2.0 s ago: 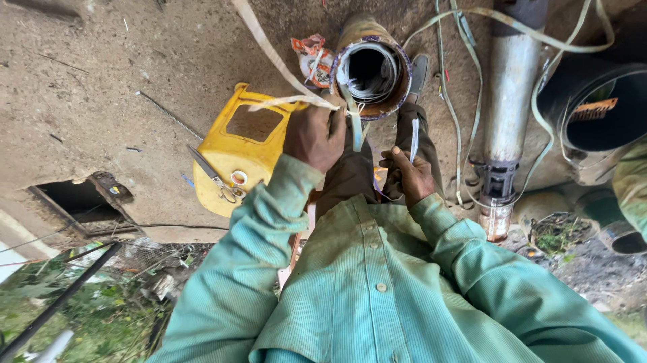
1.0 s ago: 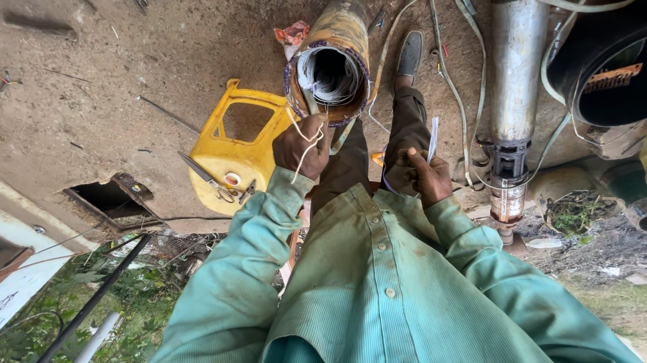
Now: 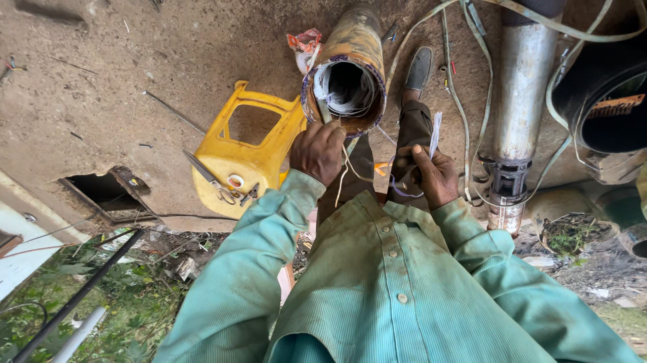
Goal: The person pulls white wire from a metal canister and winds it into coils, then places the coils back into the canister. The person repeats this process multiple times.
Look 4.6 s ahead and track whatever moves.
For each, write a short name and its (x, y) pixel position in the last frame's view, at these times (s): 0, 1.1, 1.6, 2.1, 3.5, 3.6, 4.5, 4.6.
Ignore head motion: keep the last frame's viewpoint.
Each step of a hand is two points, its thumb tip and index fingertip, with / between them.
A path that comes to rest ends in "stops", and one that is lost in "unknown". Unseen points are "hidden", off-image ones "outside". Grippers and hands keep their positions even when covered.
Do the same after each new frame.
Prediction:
rusty cylindrical metal canister: (348, 76) (352, 64) (353, 63) (351, 63) (357, 65) (357, 66) (345, 68) (350, 67)
thin white wire loop: (346, 161) (377, 171) (379, 169) (373, 164) (370, 174) (372, 172) (354, 170) (352, 177)
pale lavender binding strip: (434, 139) (392, 142) (391, 138) (388, 139) (404, 134) (402, 135) (384, 134) (382, 136)
left hand: (337, 138)/(339, 130) (366, 150)/(361, 144) (367, 150)/(364, 146) (365, 144)/(360, 142) (371, 151)/(363, 148) (371, 147)/(364, 147) (363, 151)/(364, 138) (360, 153)/(350, 137)
right hand: (415, 143)/(400, 151) (350, 92)/(356, 78) (348, 96)/(353, 82) (349, 94)/(353, 87) (357, 92)/(367, 81) (356, 90)/(366, 81) (339, 85)/(349, 79) (338, 81)/(347, 77)

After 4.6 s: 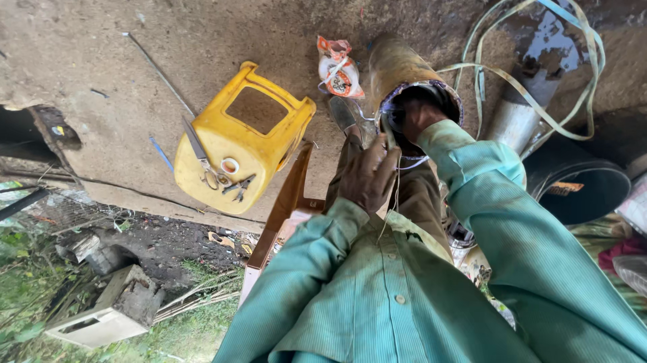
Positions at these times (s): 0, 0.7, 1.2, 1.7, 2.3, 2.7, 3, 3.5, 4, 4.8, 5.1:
rusty cylindrical metal canister: (410, 91) (412, 91) (411, 105) stops
pale lavender binding strip: (413, 163) (402, 168) (418, 116) (457, 206) (445, 226) (414, 247) (449, 249) (414, 203) hidden hidden hidden
left hand: (396, 174)/(392, 156) (359, 145)/(359, 136) (360, 176)/(352, 148) (385, 192)/(387, 181) (337, 229)/(345, 224) (284, 220)/(290, 215) (287, 222)/(293, 218) (276, 259)/(275, 257) (327, 211)/(325, 213) (337, 244)/(346, 237) (337, 245)/(340, 242)
right hand: (392, 100)/(395, 98) (396, 102)/(401, 96) (424, 129)/(421, 119) (462, 221)/(445, 238) (530, 225)/(462, 204) (482, 261)/(456, 215) (566, 261)/(524, 212) (515, 148)/(485, 135) (366, 212)/(381, 178) (344, 265)/(348, 257) (340, 271)/(338, 261)

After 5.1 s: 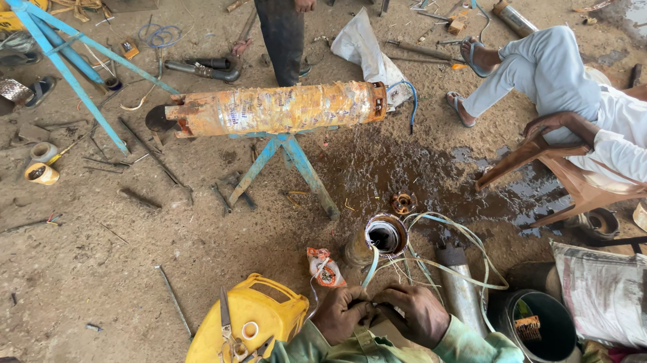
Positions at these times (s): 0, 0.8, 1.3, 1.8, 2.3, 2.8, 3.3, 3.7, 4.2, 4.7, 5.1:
pale lavender binding strip: hidden hidden hidden (379, 298) (391, 284) (391, 291) (374, 263) (372, 244) (366, 250) (360, 254) (354, 259)
left hand: (372, 307)/(372, 310) (377, 315)/(378, 313) (375, 303)/(370, 303) (378, 301)/(381, 306) (373, 290)/(373, 294) (385, 293)/(384, 283) (359, 266)/(358, 268) (364, 250)/(360, 249) (360, 256)/(358, 255) (361, 247)/(361, 254) (372, 250)/(368, 252)
right hand: (382, 310)/(378, 302) (384, 316)/(382, 310) (383, 304)/(380, 301) (387, 294)/(385, 294) (412, 281)/(409, 284) (406, 293)/(402, 299) (408, 332)/(405, 337) (414, 297)/(392, 301) (382, 290)/(370, 287) (381, 292)/(371, 286) (390, 302)/(377, 299)

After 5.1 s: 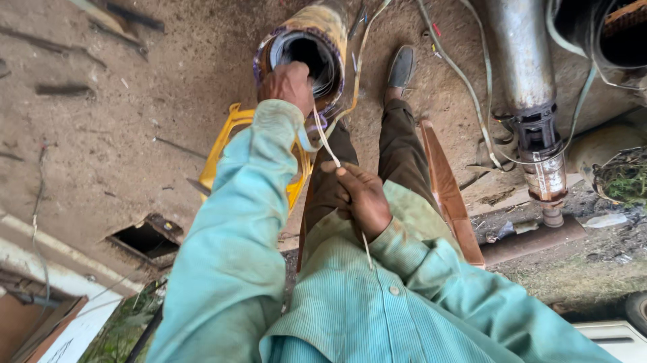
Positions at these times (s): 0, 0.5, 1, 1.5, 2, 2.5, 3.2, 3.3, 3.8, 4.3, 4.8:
thin white wire loop: (336, 161) (349, 156) (340, 152) (350, 202) (413, 116) (378, 82) (309, 16) stops
pale lavender binding strip: (291, 98) (284, 113) (289, 105) (326, 104) (313, 83) (308, 89) (304, 91) (304, 90) (303, 96) (315, 97) (322, 107)
left hand: (309, 72)/(305, 78) (273, 132)/(273, 134) (278, 125)/(279, 126) (307, 92)/(307, 92) (305, 89)/(304, 87) (296, 103)/(294, 98) (297, 86)/(302, 91) (291, 90)/(295, 88) (285, 97)/(288, 100) (308, 110)/(312, 118) (320, 124)/(328, 131)
right hand: (341, 171)/(325, 170) (363, 163)/(349, 163) (361, 159)/(357, 160) (429, 250)/(421, 235) (432, 135)/(435, 123) (316, 93)/(313, 64) (332, 108)/(334, 103) (337, 112)/(339, 106) (362, 86)/(349, 95) (350, 111)/(328, 106) (333, 117)/(330, 125)

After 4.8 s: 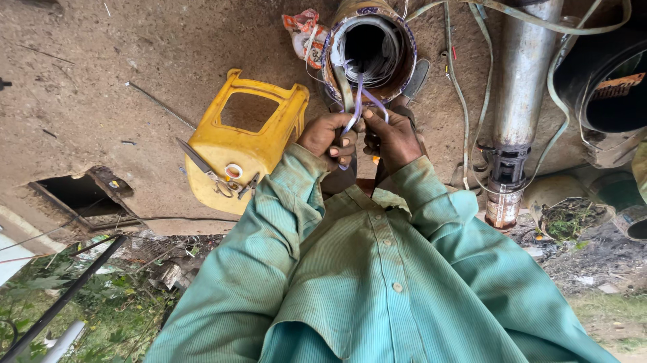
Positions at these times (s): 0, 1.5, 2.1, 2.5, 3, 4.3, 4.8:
rusty cylindrical metal canister: (368, 50) (368, 50) (368, 50) (368, 50) (368, 50) (362, 28) (363, 31)
pale lavender binding strip: (360, 99) (375, 90) (345, 131) (375, 165) (384, 89) hidden hidden
left hand: (355, 115)/(362, 125) (376, 94)/(372, 101) (324, 256)/(349, 235) (338, 277)/(344, 246) (384, 91)/(397, 101) (331, 68)/(350, 92) (343, 74)/(359, 95)
right hand: (368, 112)/(361, 119) (371, 108)/(368, 89) (381, 123)/(372, 123) (383, 109)/(372, 115) (398, 100)/(391, 106) (357, 100)/(350, 71) (356, 91)/(359, 93)

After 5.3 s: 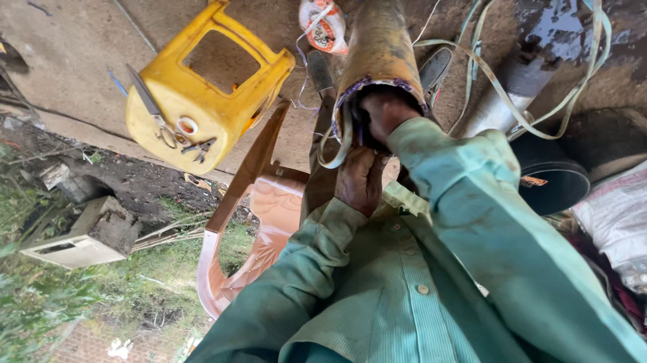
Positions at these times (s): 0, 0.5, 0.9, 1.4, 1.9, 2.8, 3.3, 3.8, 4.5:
pale lavender binding strip: hidden (326, 128) (313, 106) (364, 150) (335, 146) (379, 105) hidden hidden hidden
left hand: (385, 155)/(373, 167) (377, 127)/(376, 156) (386, 142)/(377, 164) (376, 162)/(368, 167) (403, 176)/(399, 172) (370, 145)/(365, 146) (375, 113)/(376, 129) (384, 105)/(389, 117) (393, 148)/(389, 149)
right hand: (357, 113)/(350, 99) (365, 113)/(363, 103) (355, 114)/(349, 95) (364, 132)/(369, 125) (388, 134)/(396, 125) (411, 99)/(396, 98) (417, 99)/(415, 116) (396, 110)/(405, 105) (404, 118)/(411, 117)

